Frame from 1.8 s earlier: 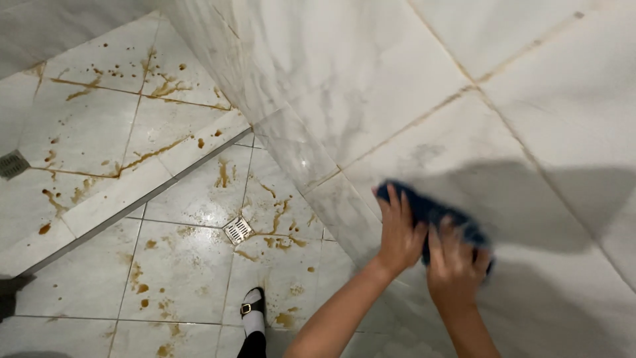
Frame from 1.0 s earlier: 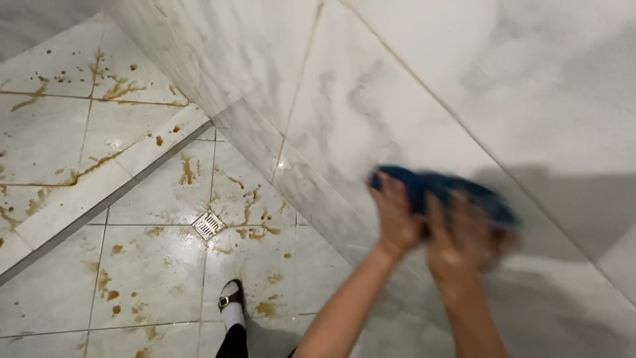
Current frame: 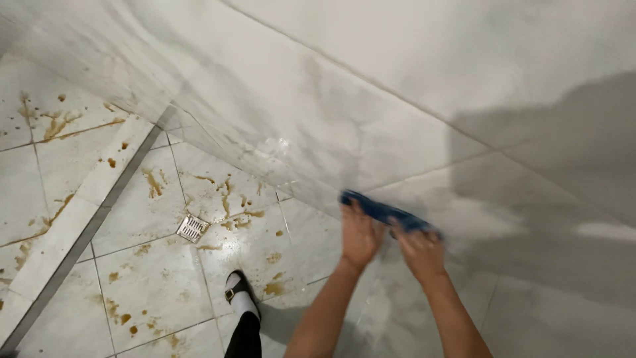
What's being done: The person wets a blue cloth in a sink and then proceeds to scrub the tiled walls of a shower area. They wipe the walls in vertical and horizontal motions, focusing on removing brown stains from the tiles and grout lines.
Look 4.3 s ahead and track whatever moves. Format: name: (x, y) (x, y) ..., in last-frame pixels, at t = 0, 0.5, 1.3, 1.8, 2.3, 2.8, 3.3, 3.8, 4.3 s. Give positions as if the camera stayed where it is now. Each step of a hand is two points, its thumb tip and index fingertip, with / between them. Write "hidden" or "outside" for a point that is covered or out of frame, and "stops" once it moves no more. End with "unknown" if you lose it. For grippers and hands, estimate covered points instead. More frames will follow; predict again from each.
dark blue cloth: (391, 216) (525, 242) (323, 88) (258, 105) (114, 60) outside outside outside outside
left hand: (388, 224)/(373, 224) (484, 238)/(486, 224) (310, 119)/(270, 87) (234, 107)/(194, 66) (132, 70)/(82, 41) outside outside outside outside
right hand: (400, 234)/(391, 228) (506, 244)/(530, 247) (325, 123)/(324, 94) (301, 134)/(293, 115) (131, 80)/(93, 57) outside outside outside outside

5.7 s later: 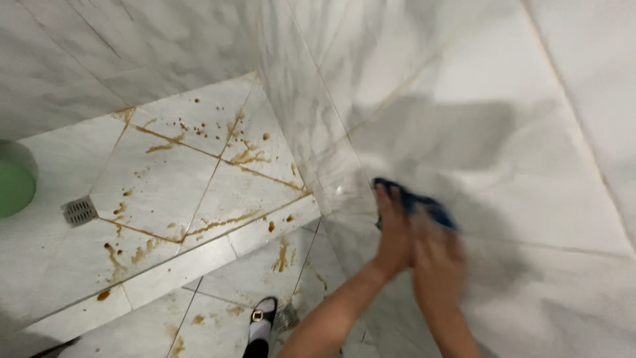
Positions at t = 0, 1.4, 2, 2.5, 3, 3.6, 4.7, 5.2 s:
dark blue cloth: (414, 207) outside outside outside outside (285, 25) outside outside
left hand: (425, 218)/(402, 187) (369, 34)/outside outside outside outside (281, 40)/(261, 1) outside outside
right hand: (425, 239)/(419, 212) (346, 6)/outside outside (341, 30)/(336, 0) outside (286, 37)/(271, 16) outside outside

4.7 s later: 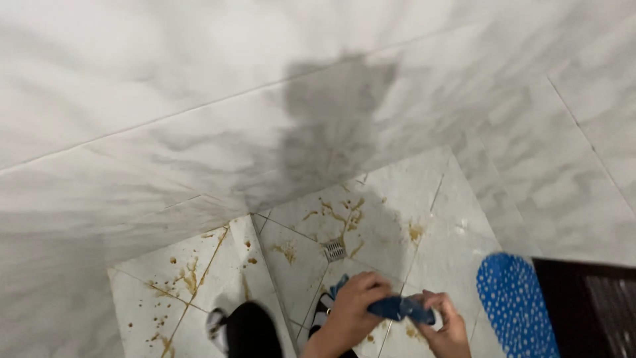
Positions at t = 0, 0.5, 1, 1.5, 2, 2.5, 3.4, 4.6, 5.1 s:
dark blue cloth: (390, 307) (487, 300) (611, 193) outside outside outside outside outside outside
left hand: (389, 313)/(392, 299) (478, 300)/(480, 287) (597, 165)/(592, 158) outside outside outside outside outside outside
right hand: (413, 322)/(426, 309) (501, 319)/(506, 308) (628, 216)/(633, 204) outside outside outside outside outside outside

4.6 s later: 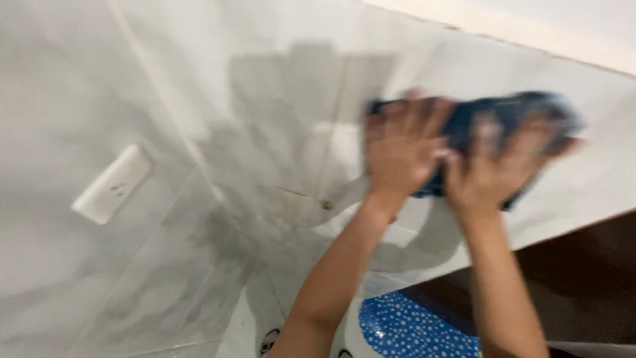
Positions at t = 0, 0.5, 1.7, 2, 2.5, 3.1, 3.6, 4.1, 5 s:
dark blue cloth: (467, 134) (547, 197) (408, 256) (414, 238) (360, 235) (324, 238) (291, 219) (297, 197) (286, 199)
left hand: (447, 145)/(448, 111) (528, 192)/(541, 169) (411, 262)/(393, 249) (407, 241)/(397, 229) (358, 242)/(347, 228) (320, 245)/(303, 235) (289, 228)/(269, 222) (297, 201)/(280, 192) (291, 200)/(270, 192)
right hand: (449, 158)/(477, 122) (543, 198)/(554, 187) (422, 270)/(409, 256) (416, 244)/(416, 235) (364, 245)/(357, 241) (325, 247)/(315, 243) (289, 232)/(280, 223) (299, 211)/(295, 198) (294, 217)/(293, 203)

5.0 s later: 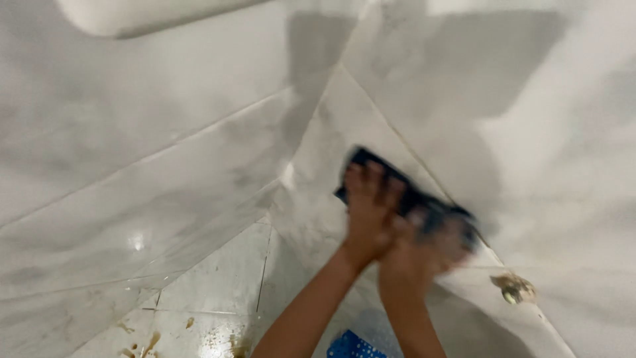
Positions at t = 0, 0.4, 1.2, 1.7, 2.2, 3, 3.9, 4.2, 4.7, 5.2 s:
dark blue cloth: (407, 199) (349, 159) (342, 228) (466, 318) (408, 340) (403, 341) (364, 274) (314, 235) (324, 223) (312, 240)
left hand: (413, 204)/(398, 174) (351, 165)/(320, 142) (346, 239)/(335, 220) (442, 316)/(442, 296) (405, 343)/(387, 319) (400, 344)/(386, 322) (361, 277)/(347, 260) (318, 243)/(303, 230) (322, 232)/(307, 213) (314, 256)/(312, 245)
right hand: (397, 229)/(412, 210) (338, 172)/(343, 148) (339, 246)/(337, 235) (458, 331)/(468, 320) outside/(406, 347) outside/(395, 344) (364, 294)/(364, 278) (312, 248)/(311, 237) (323, 236)/(318, 222) (306, 253)/(301, 248)

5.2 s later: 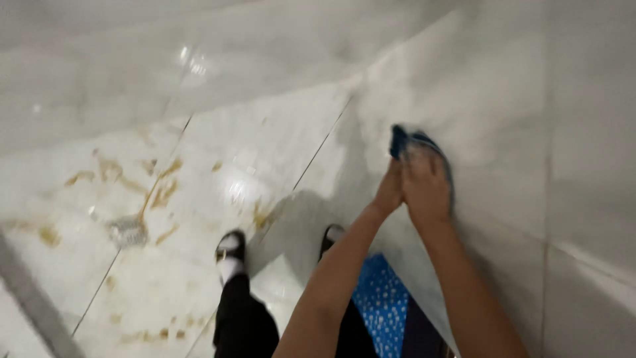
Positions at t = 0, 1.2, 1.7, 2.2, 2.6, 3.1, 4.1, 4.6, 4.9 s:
dark blue cloth: (421, 154) hidden hidden hidden outside (225, 70) (94, 137) outside outside

